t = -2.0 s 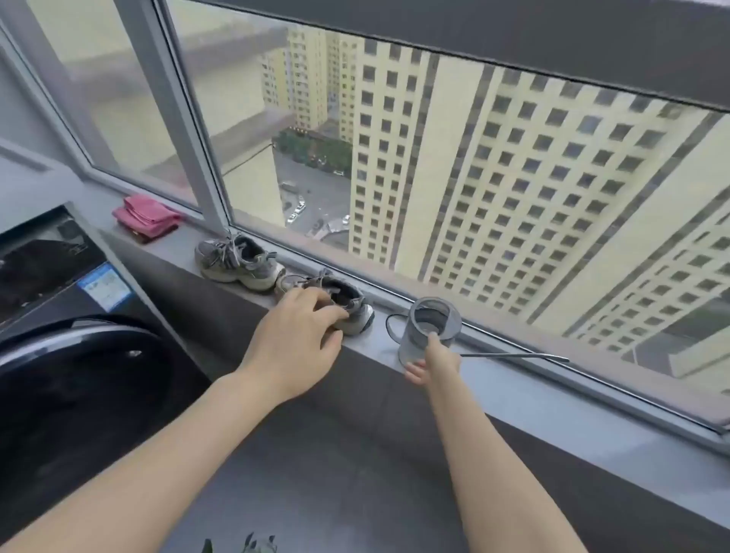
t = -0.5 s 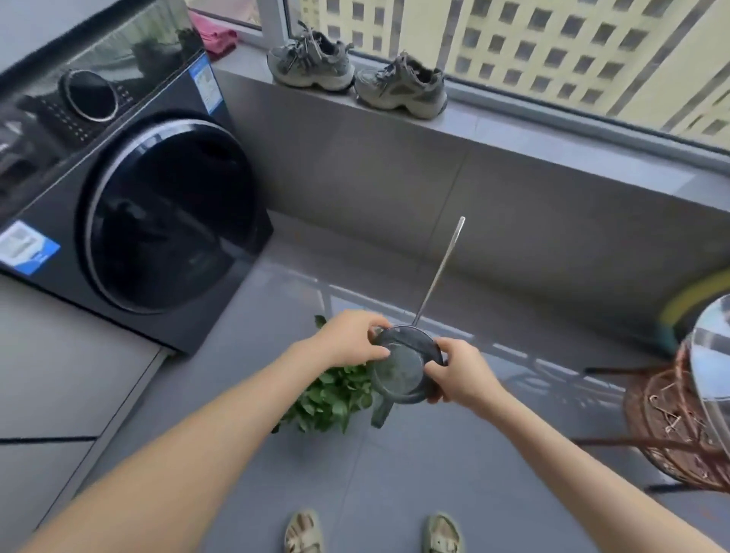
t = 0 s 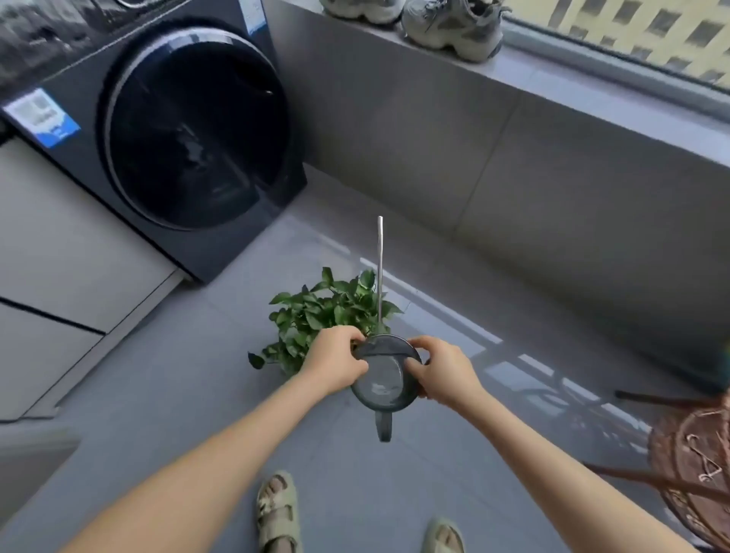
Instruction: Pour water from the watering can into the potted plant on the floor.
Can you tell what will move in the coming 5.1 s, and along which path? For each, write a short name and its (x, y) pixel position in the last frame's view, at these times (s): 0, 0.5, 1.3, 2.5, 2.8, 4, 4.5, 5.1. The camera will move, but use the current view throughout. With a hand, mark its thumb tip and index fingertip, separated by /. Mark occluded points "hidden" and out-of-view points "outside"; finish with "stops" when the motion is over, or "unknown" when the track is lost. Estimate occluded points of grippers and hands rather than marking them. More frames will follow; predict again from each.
gray translucent watering can: (386, 373) (389, 395) (413, 402) (403, 428) stops
left hand: (363, 362)/(366, 344) (371, 395)/(372, 386) (338, 390)/(346, 381) (332, 357)/(346, 346) stops
right hand: (411, 358)/(403, 346) (405, 402)/(396, 398) (436, 401)/(426, 404) (421, 424)/(413, 424) (416, 419)/(411, 421) (410, 412)/(409, 418) stops

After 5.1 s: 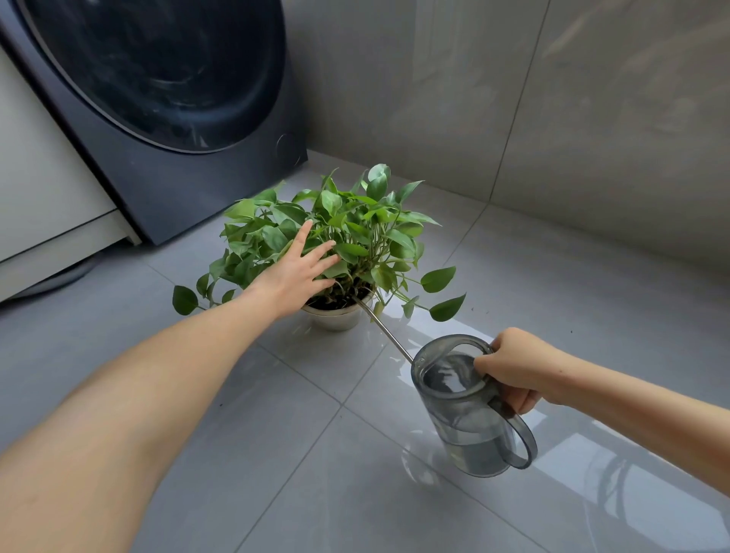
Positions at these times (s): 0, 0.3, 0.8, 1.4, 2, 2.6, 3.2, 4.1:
gray translucent watering can: (463, 406) (464, 408) (456, 407) (452, 402) (461, 398) (450, 393) (446, 399) (457, 397)
right hand: (486, 365)/(485, 385) (486, 368)/(487, 385) (472, 363)/(478, 380) (471, 361)/(471, 377) (485, 354)/(487, 374) (475, 347)/(479, 363) (468, 351)/(473, 369) (478, 345)/(482, 361)

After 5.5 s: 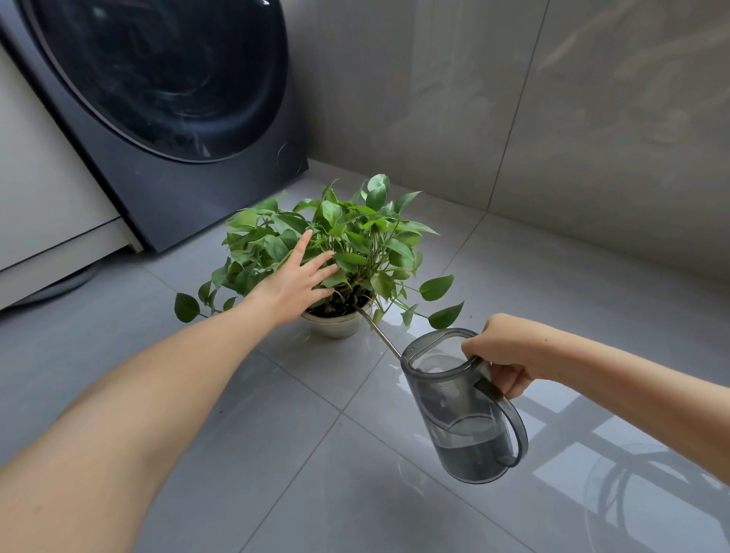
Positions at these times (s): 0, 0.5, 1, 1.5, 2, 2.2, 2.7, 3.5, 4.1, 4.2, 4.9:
gray translucent watering can: (457, 406) (447, 406) (459, 403) (461, 393) (469, 395) (467, 396) (460, 396) (464, 393) stops
right hand: (475, 354)/(482, 368) (466, 354)/(474, 369) (472, 351)/(482, 366) (481, 338)/(487, 350) (486, 341)/(493, 355) (484, 340)/(490, 355) (478, 342)/(485, 353) (476, 337)/(483, 352) (484, 329)/(487, 341) stops

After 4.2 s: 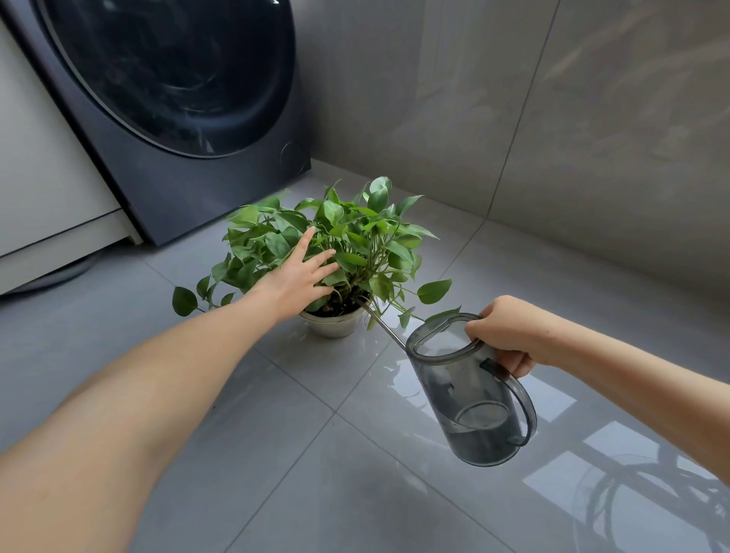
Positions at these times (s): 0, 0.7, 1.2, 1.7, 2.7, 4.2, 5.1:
gray translucent watering can: (463, 390) (460, 394) (463, 393) (467, 392) (468, 391) (471, 381) (464, 372)
right hand: (479, 332)/(481, 347) (475, 334)/(477, 346) (480, 333)/(483, 343) (482, 332)/(486, 342) (481, 328)/(484, 337) (482, 314)/(488, 328) (479, 304)/(487, 312)

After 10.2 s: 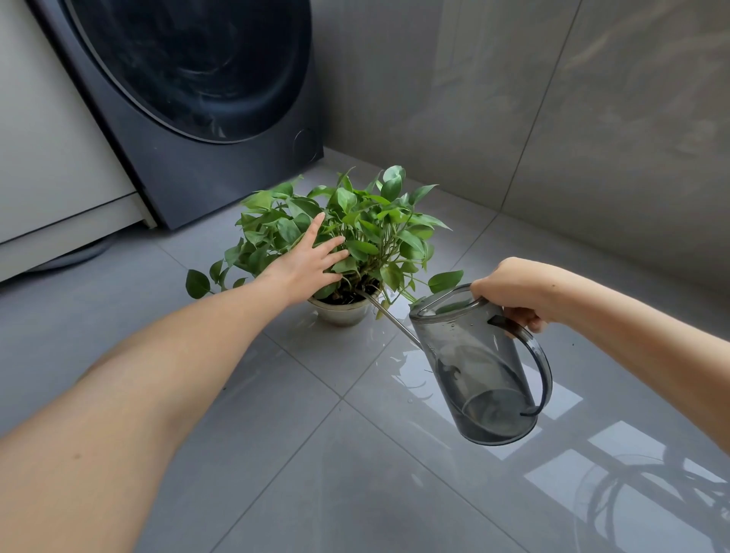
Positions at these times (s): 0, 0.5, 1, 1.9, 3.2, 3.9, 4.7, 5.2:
gray translucent watering can: (473, 365) (476, 363) (480, 365) (477, 362) (476, 355) (479, 350) (479, 347) (481, 344)
right hand: (490, 296)/(499, 299) (491, 293)/(500, 296) (494, 293)/(503, 298) (490, 291)/(499, 293) (486, 282)/(492, 287) (486, 276)/(493, 281) (483, 268)/(491, 277) (485, 267)/(492, 276)

